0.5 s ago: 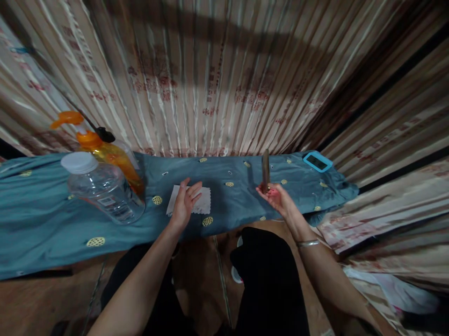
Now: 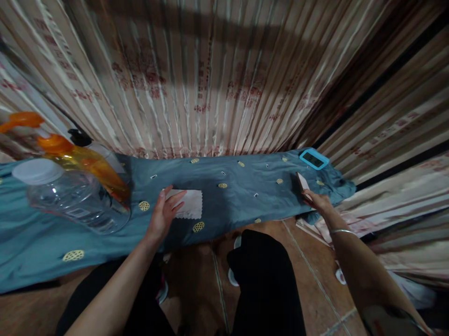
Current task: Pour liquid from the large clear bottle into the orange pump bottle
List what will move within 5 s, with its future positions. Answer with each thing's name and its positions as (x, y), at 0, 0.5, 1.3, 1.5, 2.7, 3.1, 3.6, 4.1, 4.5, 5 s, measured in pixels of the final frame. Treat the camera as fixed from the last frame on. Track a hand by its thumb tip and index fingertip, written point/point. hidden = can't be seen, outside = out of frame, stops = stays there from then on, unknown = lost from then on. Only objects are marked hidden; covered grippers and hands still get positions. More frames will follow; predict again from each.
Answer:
black smartphone: (289, 180) (310, 186) (310, 191) stops
large clear plastic bottle: (79, 202) (79, 202) (79, 202) (79, 202) (117, 206) (122, 204) (125, 204) stops
white bottle cap: (38, 171) (38, 171) (38, 171) (38, 171) (87, 181) (95, 180) (8, 189) (20, 193) (32, 190) (24, 194)
left hand: (163, 187)/(174, 186) (154, 190)/(168, 191) (151, 224)/(158, 216) (134, 244)/(143, 231) (136, 208)/(114, 195) (140, 208)/(116, 193) unknown

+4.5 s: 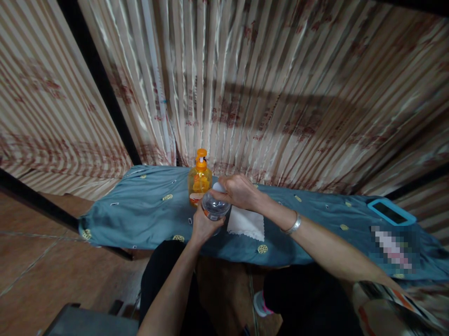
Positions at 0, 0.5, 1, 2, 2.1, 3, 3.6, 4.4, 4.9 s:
white bottle cap: (219, 188) (218, 189) (219, 190) (283, 218) (287, 229) hidden hidden (290, 235) (290, 235)
orange soap bottle: (199, 184) (199, 184) (199, 184) (199, 184) (199, 184) (199, 184) (220, 191) (253, 203) (253, 204)
orange pump head with tube: (201, 159) (201, 159) (201, 159) (201, 159) (201, 159) (201, 159) (228, 166) (271, 177) (273, 183)
left hand: (223, 216)/(208, 197) (222, 217)/(206, 198) (222, 217)/(206, 198) (222, 215)/(208, 199) (222, 215)/(207, 200) (222, 217)/(206, 198) (223, 218)/(208, 199) (253, 235)/(244, 204) (259, 215)/(248, 198)
right hand: (207, 193)/(220, 189) (212, 195)/(221, 191) (216, 194)/(215, 188) (268, 210)/(275, 216) (277, 222)/(281, 225) (216, 171)/(216, 162) unknown

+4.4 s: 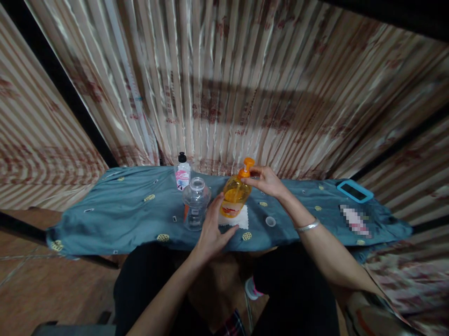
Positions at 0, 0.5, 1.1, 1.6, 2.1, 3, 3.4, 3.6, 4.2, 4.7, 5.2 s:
orange pump head with tube: (246, 168) (248, 173) (245, 171) (248, 173) (247, 173) (248, 173) (246, 173) (246, 172) (246, 173) (248, 171) (279, 142)
left hand: (235, 224)/(224, 196) (242, 206)/(231, 191) unknown
right hand: (237, 180)/(239, 178) (232, 180)/(239, 183) (234, 184)/(242, 178) (234, 182)/(244, 179) (236, 183)/(244, 179) (233, 184)/(245, 178) (235, 185)/(238, 178) (236, 179)/(239, 180) (237, 184)/(239, 180) (239, 181)/(239, 179) (266, 155)/(265, 151)

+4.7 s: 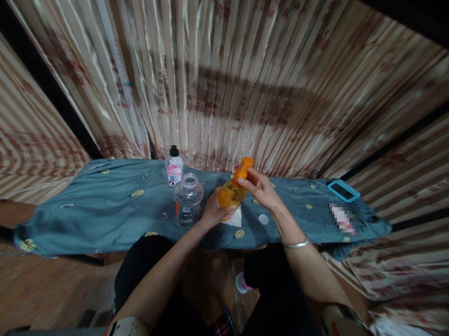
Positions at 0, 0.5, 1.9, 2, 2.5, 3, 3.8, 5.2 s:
orange pump head with tube: (243, 169) (279, 140) (261, 191) (256, 192) (255, 194) (254, 198) (250, 199) (248, 199)
right hand: (234, 179)/(234, 177) (265, 153)/(263, 149) (259, 192)/(257, 184) (255, 195)/(251, 190) (255, 198)/(250, 194) (254, 203)/(250, 200) (250, 204)/(246, 201) (220, 207)/(224, 198)

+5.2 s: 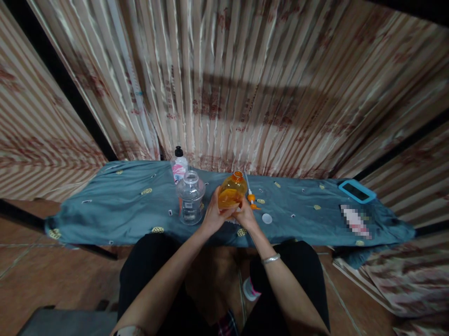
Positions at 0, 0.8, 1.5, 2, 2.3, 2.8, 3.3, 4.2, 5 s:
large clear plastic bottle: (191, 198) (191, 198) (188, 195) (216, 229) (249, 246) (268, 236) (254, 240) (264, 221) (267, 223)
left hand: (235, 208)/(223, 187) (203, 225)/(191, 209) (200, 203)/(181, 191) (228, 244)/(217, 228) (266, 282)/(253, 231) (234, 198)/(219, 165) (235, 202)/(226, 187) (240, 204)/(235, 185) (238, 203)/(233, 185)
right hand: (224, 205)/(228, 196) (225, 207)/(235, 191) (229, 233)/(241, 216) (243, 250)/(227, 241) (261, 259)/(243, 254) (281, 251)/(253, 244) (273, 252)/(255, 249) (280, 235)/(268, 233) (287, 236)/(278, 235)

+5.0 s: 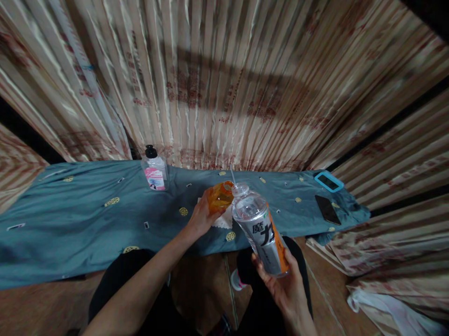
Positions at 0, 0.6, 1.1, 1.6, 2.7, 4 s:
large clear plastic bottle: (258, 231) (260, 231) (263, 234) (265, 238) (266, 241) (267, 245)
right hand: (282, 250)/(269, 242) (284, 251)/(270, 243) (298, 263)/(276, 250) (301, 269)/(276, 253) (309, 286)/(284, 261) (304, 298)/(282, 274)

